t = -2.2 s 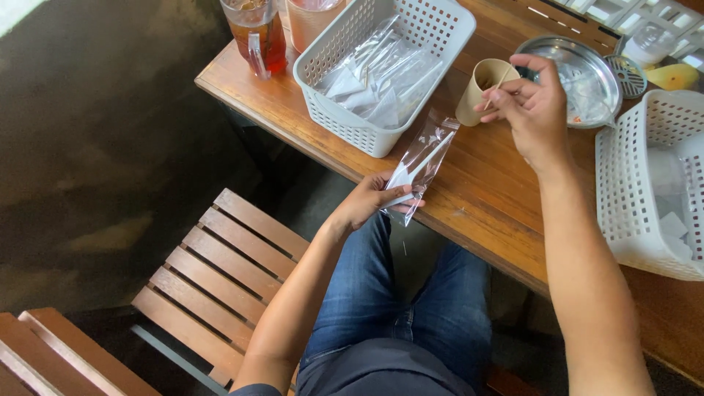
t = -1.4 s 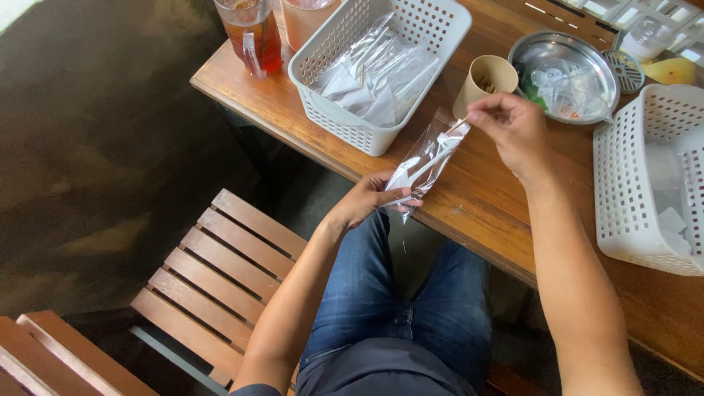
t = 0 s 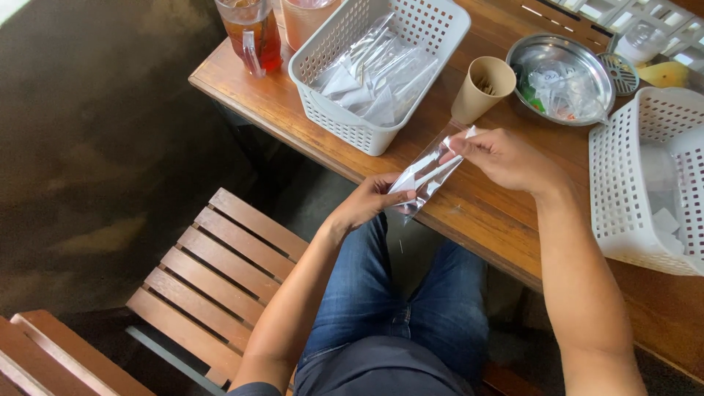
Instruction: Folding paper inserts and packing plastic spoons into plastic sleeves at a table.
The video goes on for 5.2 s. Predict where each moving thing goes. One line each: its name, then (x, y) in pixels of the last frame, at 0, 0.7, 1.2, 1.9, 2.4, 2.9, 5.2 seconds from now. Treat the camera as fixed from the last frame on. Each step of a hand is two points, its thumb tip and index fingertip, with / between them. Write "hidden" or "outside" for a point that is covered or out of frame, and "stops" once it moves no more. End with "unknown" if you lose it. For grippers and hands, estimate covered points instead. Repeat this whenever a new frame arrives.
clear plastic sleeve with white spoon and folded napkin: (430, 169) (434, 170) (444, 159) (447, 40) (395, 85) stops
wooden toothpick: (442, 158) (438, 174) (445, 172) (465, 48) hidden hidden hidden
left hand: (417, 196)/(424, 181) (421, 197)/(423, 179) (418, 192)/(420, 182) (403, 181)/(414, 187) (403, 181)/(413, 185) (406, 180)/(417, 185) (425, 184)/(432, 175)
right hand: (446, 138)/(440, 156) (457, 166)/(454, 166) (470, 139)/(492, 99) outside/(525, 4) (456, 42)/(467, 13) (658, 99)/(661, 115) (639, 163)/(655, 169)

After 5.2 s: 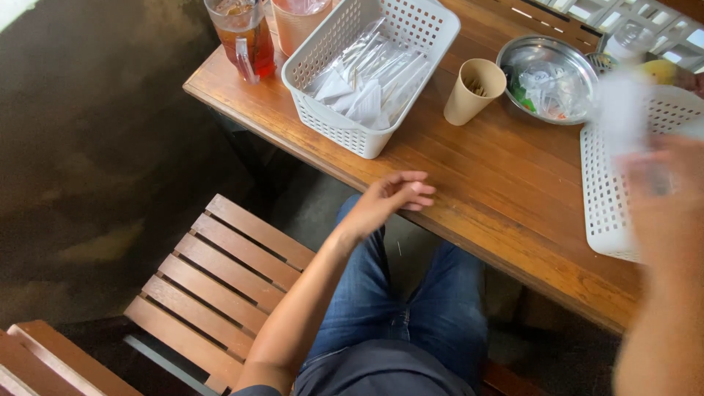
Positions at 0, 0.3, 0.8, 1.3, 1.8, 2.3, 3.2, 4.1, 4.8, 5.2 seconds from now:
white paper napkin: (623, 119) (432, 167) (430, 171) (411, 170) (418, 175) (419, 170) (426, 180) (411, 172) (412, 167) (426, 192)
left hand: (419, 184)/(427, 176) (429, 176)/(432, 170) (414, 176)/(403, 163) (400, 160)/(400, 168) (397, 165)/(396, 166) (405, 178)/(398, 175) (424, 181)/(420, 189) (388, 149)/(415, 155) (414, 184)/(407, 139) (421, 205)/(424, 157)
right hand: (628, 159)/(644, 164) (445, 197)/(444, 199) (444, 170)/(449, 172) (442, 163)/(437, 174) (434, 167)/(438, 180) (448, 160)/(446, 167) (457, 159)/(459, 155) (428, 188)/(418, 188) (440, 197)/(417, 187) (435, 184)/(436, 170)

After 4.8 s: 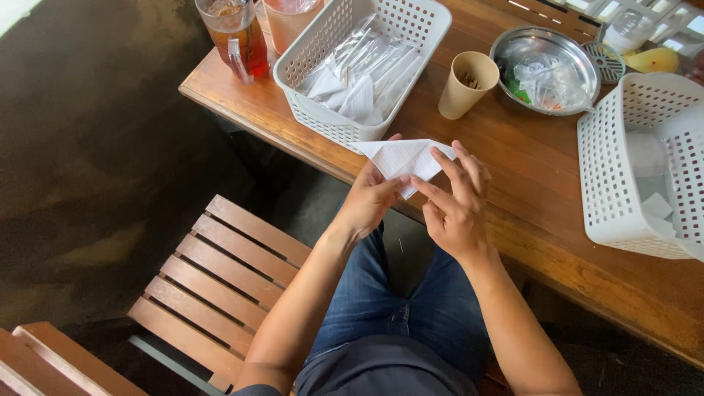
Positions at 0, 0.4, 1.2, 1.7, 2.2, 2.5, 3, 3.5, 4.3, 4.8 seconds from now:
white paper napkin: (405, 163) (420, 188) (429, 167) (427, 180) (426, 201) (427, 202) (416, 188) (430, 187) (420, 192) (423, 189)
left hand: (408, 180)/(400, 136) (416, 201)/(418, 153) (409, 180)/(413, 173) (428, 190)/(421, 177) (422, 158)/(419, 161) (418, 162)/(415, 163) (409, 166)/(405, 175) (403, 165)/(400, 170) (413, 186)/(425, 173) (412, 199)/(423, 189)
right hand: (433, 193)/(410, 183) (428, 179)/(429, 166) (441, 156)/(443, 158) (434, 170)/(435, 177) (430, 190)/(431, 198) (432, 192)/(433, 199) (458, 203)/(456, 214) (483, 191)/(482, 198) (427, 201)/(423, 180) (434, 196)/(426, 170)

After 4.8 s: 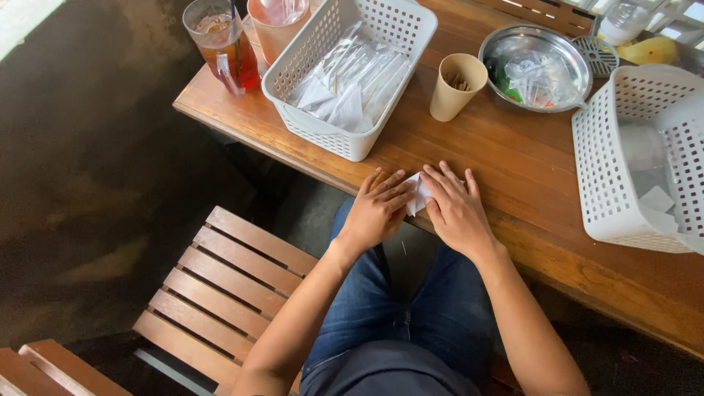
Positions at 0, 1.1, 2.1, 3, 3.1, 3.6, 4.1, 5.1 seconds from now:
white paper napkin: (417, 194) (419, 188) (423, 187) (421, 198) (425, 208) (426, 214) (408, 207) (405, 197)
left hand: (406, 204)/(416, 193) (415, 234)/(420, 213) (424, 246)/(422, 202) (414, 229)/(413, 202) (406, 224)/(414, 208) (400, 209)/(409, 201) (395, 226)/(400, 202) (405, 219)/(393, 206)
right hand: (428, 200)/(419, 174) (427, 209)/(410, 184) (437, 182)/(452, 149) (427, 190)/(432, 178) (425, 198)/(431, 195) (421, 229)/(413, 189) (415, 223)/(416, 211) (422, 189)/(422, 192)

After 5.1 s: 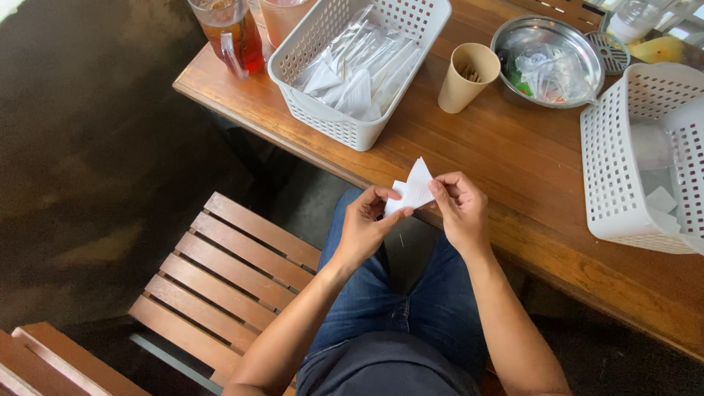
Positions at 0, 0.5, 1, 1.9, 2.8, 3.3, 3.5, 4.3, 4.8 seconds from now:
white paper napkin: (411, 189) (407, 191) (405, 194) (401, 198) (398, 205) (403, 225) (405, 229) (409, 235) (412, 223)
left hand: (411, 212)/(399, 198) (413, 205)/(401, 187) (418, 211)/(409, 202) (410, 201)/(407, 203) (415, 206)/(394, 185) (410, 211)/(412, 204) (409, 214)/(409, 207) (414, 225)/(411, 225) (419, 242)/(408, 206)
right hand: (430, 181)/(429, 185) (420, 187)/(423, 184) (419, 191)/(419, 207) (420, 204)/(420, 197) (412, 207)/(408, 209) (412, 206)/(411, 210) (408, 207)/(412, 207) (410, 207)/(412, 209) (420, 201)/(422, 204)

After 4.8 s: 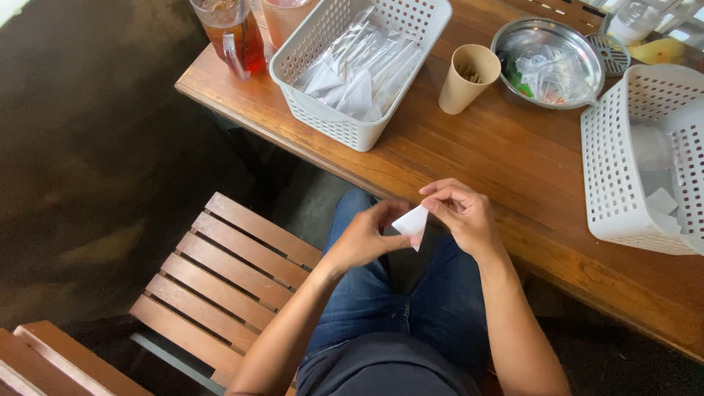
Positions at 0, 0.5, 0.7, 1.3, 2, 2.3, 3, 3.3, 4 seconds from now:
white paper napkin: (412, 223) (406, 233) (406, 242) (422, 205) (422, 221) (420, 199) (430, 191) (438, 189) (410, 151)
left hand: (419, 242)/(408, 206) (424, 242)/(416, 245) (421, 253)/(415, 257) (417, 253)/(418, 249) (417, 217)/(415, 213) (408, 203)/(407, 198) (434, 210)/(427, 204) (430, 189)/(426, 185) (405, 154)/(396, 160)
right hand: (420, 201)/(423, 204) (413, 211)/(415, 214) (431, 193)/(430, 198) (434, 197)/(440, 205) (425, 209)/(432, 217) (453, 179)/(445, 184) (441, 189)/(441, 186) (452, 186)/(449, 183) (627, 161)/(652, 131)

